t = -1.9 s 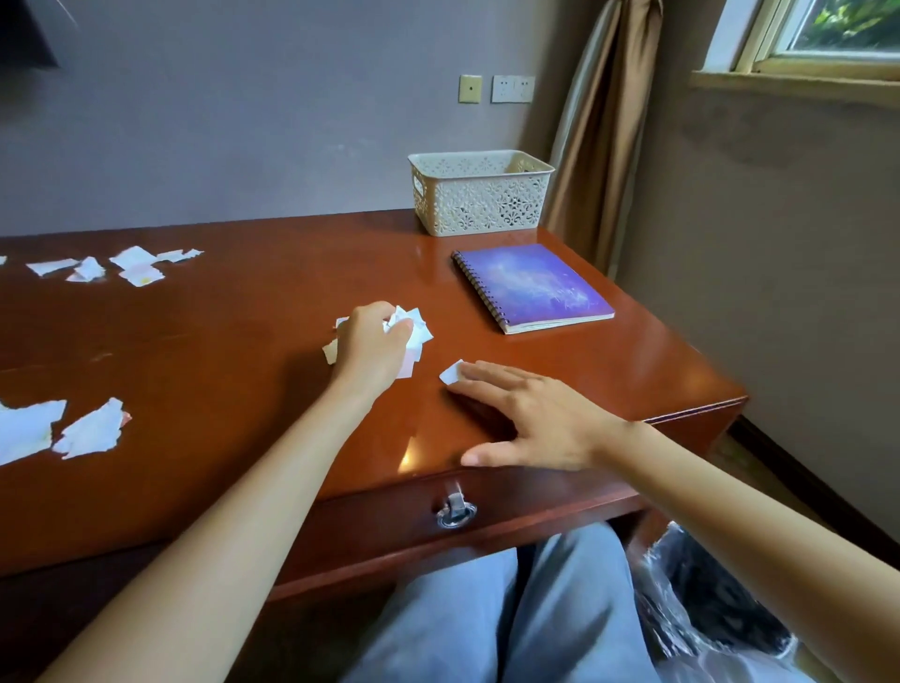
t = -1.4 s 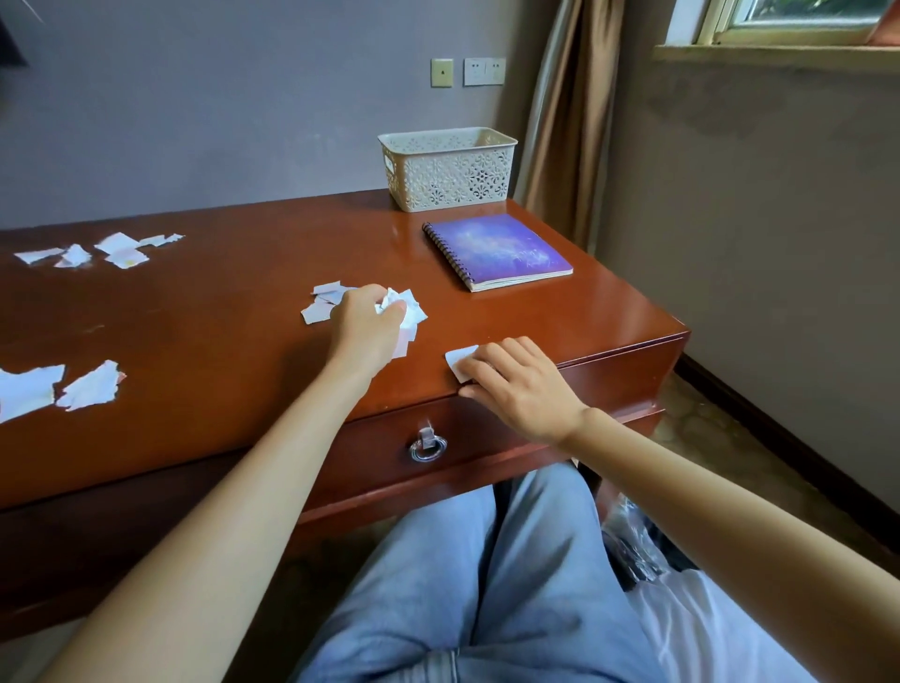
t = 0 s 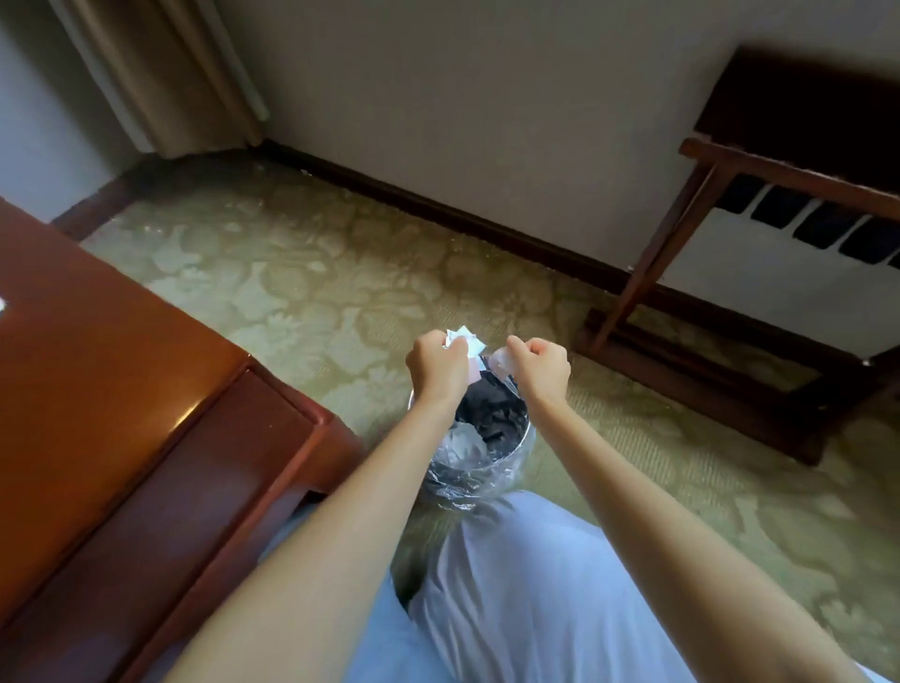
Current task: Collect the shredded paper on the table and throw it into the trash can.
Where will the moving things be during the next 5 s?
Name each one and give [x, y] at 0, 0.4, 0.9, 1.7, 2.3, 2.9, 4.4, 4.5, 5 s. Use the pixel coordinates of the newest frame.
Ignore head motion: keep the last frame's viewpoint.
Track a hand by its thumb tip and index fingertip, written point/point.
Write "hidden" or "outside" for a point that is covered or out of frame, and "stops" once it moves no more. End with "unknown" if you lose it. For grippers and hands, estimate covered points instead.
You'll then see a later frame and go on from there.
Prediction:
bunch of white paper scraps: [465, 349] [455, 401] [462, 413] hidden hidden hidden hidden hidden hidden
small white paper scrap: [501, 360] [484, 406] hidden hidden hidden hidden hidden hidden hidden
left hand: [454, 346]/[449, 353] [446, 399]/[455, 404] [451, 408]/[442, 406] [316, 222]/[348, 205] outside unknown
right hand: [513, 344]/[529, 363] [498, 401]/[490, 408] [491, 403]/[484, 414] [443, 205]/[423, 203] outside unknown

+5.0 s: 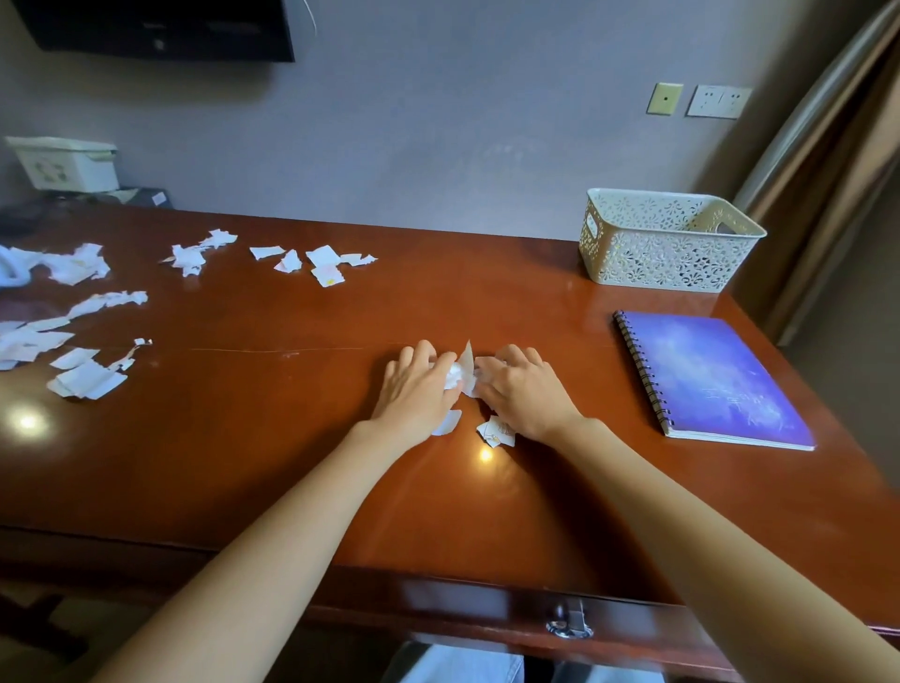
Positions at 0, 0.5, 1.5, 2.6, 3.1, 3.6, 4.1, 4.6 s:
handful of torn paper pieces: [456, 375] [460, 354] [690, 328] outside outside outside hidden hidden
small bunch of paper scraps: [478, 377] [502, 361] [741, 402] outside outside hidden hidden hidden
left hand: [455, 372]/[455, 342] [461, 339]/[449, 331] [712, 316]/[693, 345] outside outside outside outside [718, 454]/[740, 440]
right hand: [479, 378]/[478, 364] [524, 354]/[505, 340] [757, 384]/[737, 386] outside outside outside outside [819, 493]/[800, 444]

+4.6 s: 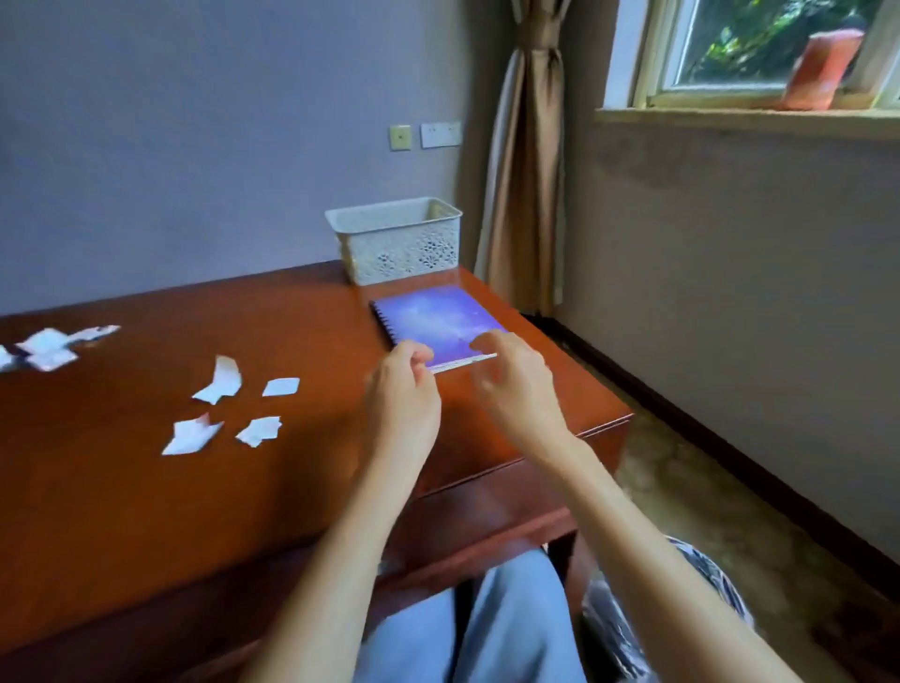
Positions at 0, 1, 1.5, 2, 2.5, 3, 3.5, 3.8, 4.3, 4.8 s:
few white paper pieces: [204, 408] [217, 400] [225, 407] [214, 402] [218, 403] [315, 315] [742, 424] [712, 509] [672, 569] [686, 576]
few small printed paper scraps: [260, 431] [287, 377] [273, 382] [270, 377] [274, 372] [395, 346] [765, 427] [743, 560] [685, 602] hidden
left hand: [411, 364]/[431, 350] [232, 387]/[226, 341] [235, 369]/[228, 374] [226, 399]/[209, 379] [233, 397]/[209, 396] [320, 298]/[311, 309] [735, 413]/[729, 428] [704, 507]/[702, 510] [655, 568]/[665, 566] [667, 565]/[676, 564]
right hand: [486, 364]/[472, 338] [262, 395]/[297, 359] [257, 397]/[283, 368] [254, 394]/[277, 368] [263, 389]/[267, 377] [391, 311]/[391, 346] [760, 420]/[762, 457] [746, 550]/[739, 560] [696, 601]/[684, 602] [718, 593]/[706, 594]

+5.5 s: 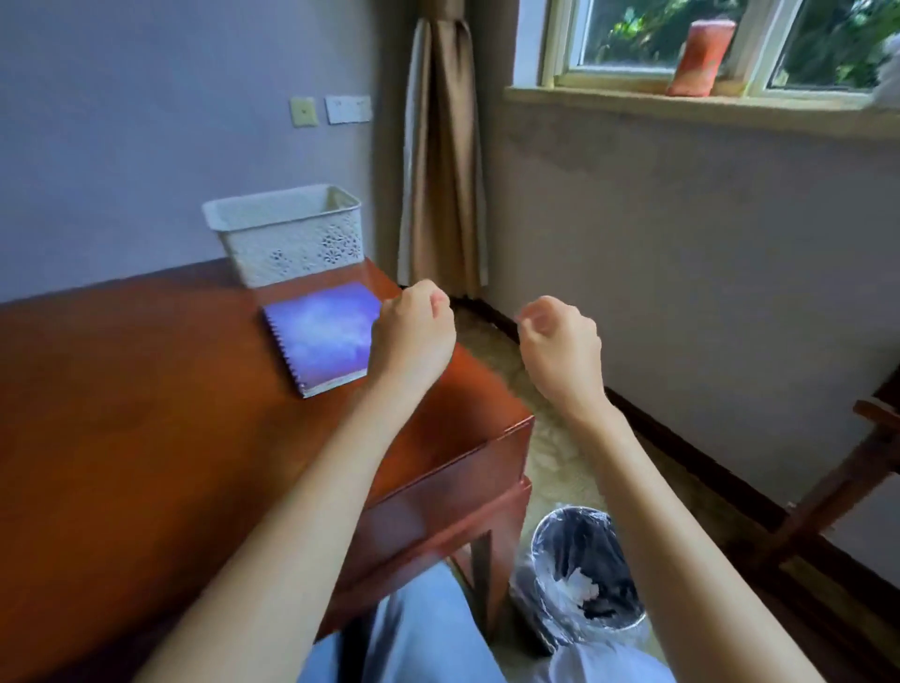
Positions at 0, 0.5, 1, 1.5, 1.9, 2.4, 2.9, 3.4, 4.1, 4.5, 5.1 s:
left hand: [428, 294]/[444, 297] outside outside unknown
right hand: [536, 315]/[519, 315] [39, 348]/[45, 359] outside outside outside outside outside outside outside outside outside

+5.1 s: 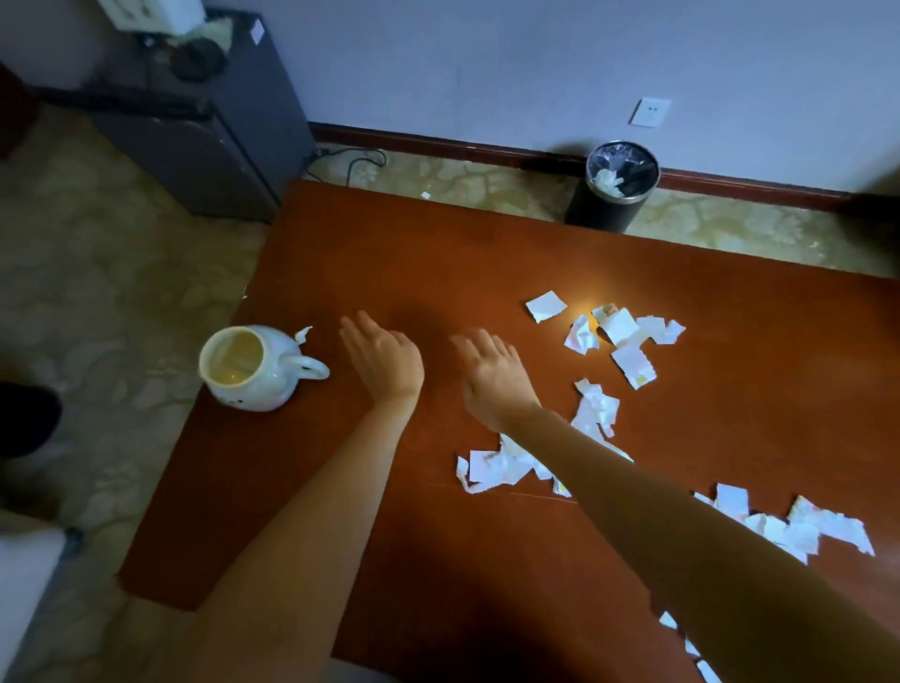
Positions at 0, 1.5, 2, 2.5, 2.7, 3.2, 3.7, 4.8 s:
cluster of torn paper scraps: [700, 576] [700, 576] [700, 576] [700, 576] [700, 576] [844, 643] outside outside
cluster of paper scraps with long strip: [795, 528] [795, 528] [795, 528] [795, 528] [795, 528] [848, 551] outside outside
clump of white paper scraps: [495, 466] [495, 466] [495, 466] [509, 462] [519, 455] [639, 490] [783, 508] [798, 502]
crumpled white paper scraps: [593, 423] [593, 423] [593, 423] [592, 504] [590, 500] [752, 543] outside outside
group of flat white paper scraps: [616, 332] [601, 323] [597, 424] [624, 452] [626, 450] [736, 475] outside outside
left hand: [386, 330]/[352, 309] [558, 323]/[559, 287] [570, 443]/[580, 407] [508, 468]/[474, 416] [525, 453]/[508, 405] [668, 535]/[647, 483] [860, 569]/[815, 518] [873, 611]/[832, 545]
right hand: [469, 367]/[451, 335] [612, 327]/[623, 297] [616, 444]/[593, 408] [566, 483]/[579, 427] [565, 488]/[578, 436] [705, 534]/[694, 485] outside/[892, 522] outside

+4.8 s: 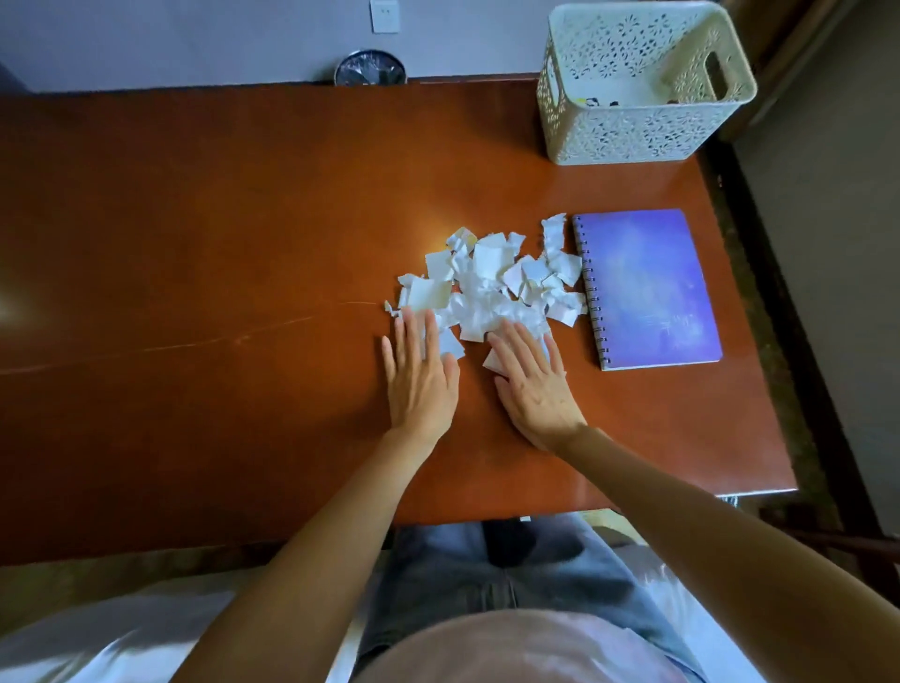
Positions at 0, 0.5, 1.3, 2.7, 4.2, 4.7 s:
clump of white paper scraps: [429, 296] [473, 310] [486, 297] [532, 256] [693, 466] [675, 477]
crumpled white paper scraps: [489, 310] [529, 337] [551, 319] [635, 304] [738, 504] [700, 496]
group of flat white paper scraps: [481, 259] [481, 259] [519, 279] [566, 342] hidden hidden
left hand: [448, 352]/[427, 313] [488, 357]/[475, 314] [494, 320]/[484, 276] [526, 273]/[543, 243] [715, 477]/[727, 477] [688, 478]/[689, 470]
right hand: [498, 368]/[493, 334] [551, 342]/[538, 307] [557, 322]/[550, 273] [645, 270]/[636, 294] [751, 499]/[738, 497] [712, 498]/[702, 485]

